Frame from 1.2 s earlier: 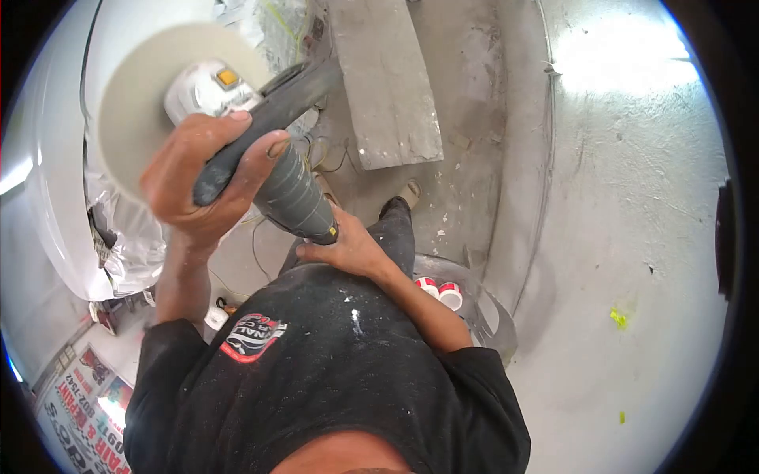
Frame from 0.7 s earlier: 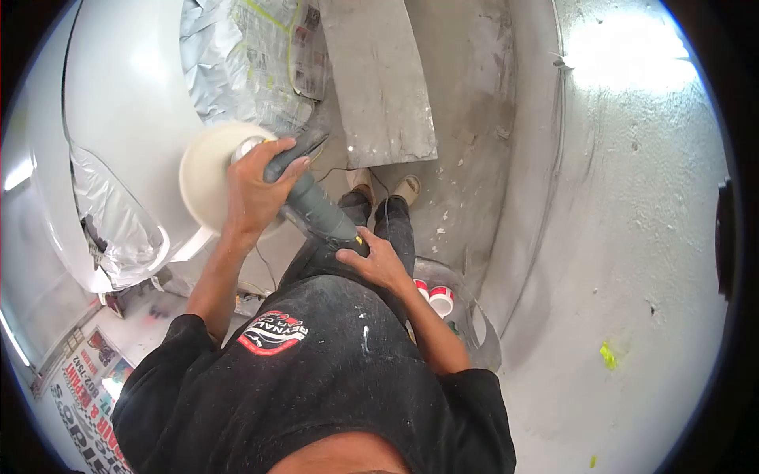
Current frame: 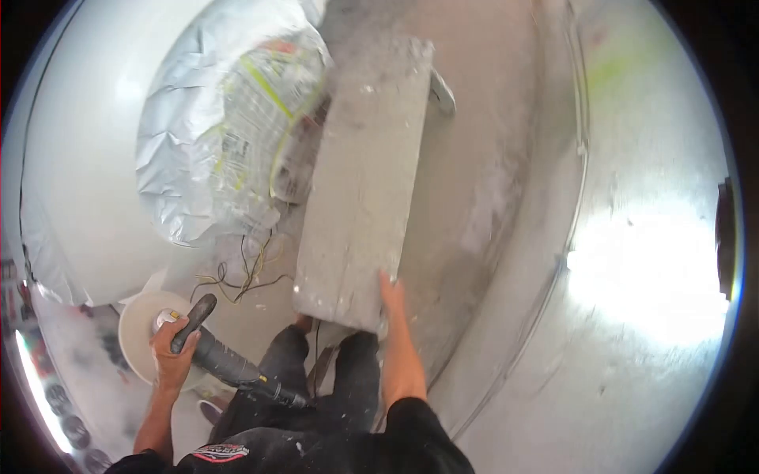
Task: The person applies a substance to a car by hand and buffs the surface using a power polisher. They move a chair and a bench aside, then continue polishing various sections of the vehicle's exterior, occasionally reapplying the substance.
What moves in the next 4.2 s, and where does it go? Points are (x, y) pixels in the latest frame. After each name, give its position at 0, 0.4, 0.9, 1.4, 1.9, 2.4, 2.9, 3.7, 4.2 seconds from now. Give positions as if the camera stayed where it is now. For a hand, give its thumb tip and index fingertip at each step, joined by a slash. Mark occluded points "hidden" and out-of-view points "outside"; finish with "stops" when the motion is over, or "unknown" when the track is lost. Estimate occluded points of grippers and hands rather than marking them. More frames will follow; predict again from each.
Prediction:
power polisher with cream pad: (199, 348) (206, 355) (202, 364) (204, 379) (223, 368) (231, 345) (246, 332) (256, 331) (263, 324)
long gray bench: (365, 184) (377, 185) (414, 207) (406, 179) (406, 179) (406, 179) (406, 179) (406, 179) (420, 186)
left hand: (195, 331)/(186, 317) (193, 336)/(184, 326) (190, 346)/(180, 336) (181, 352)/(175, 348) (211, 335)/(206, 337) (230, 338)/(223, 338) (252, 334)/(264, 332) (261, 325)/(267, 324) (274, 308)/(278, 312)
right hand: (379, 270)/(394, 272) (405, 266)/(407, 274) (463, 257)/(464, 268) (277, 389)/(281, 361) (265, 384)/(260, 362) (269, 367)/(277, 353) (269, 354)/(273, 336) (302, 306)/(303, 286) (416, 258)/(438, 244)

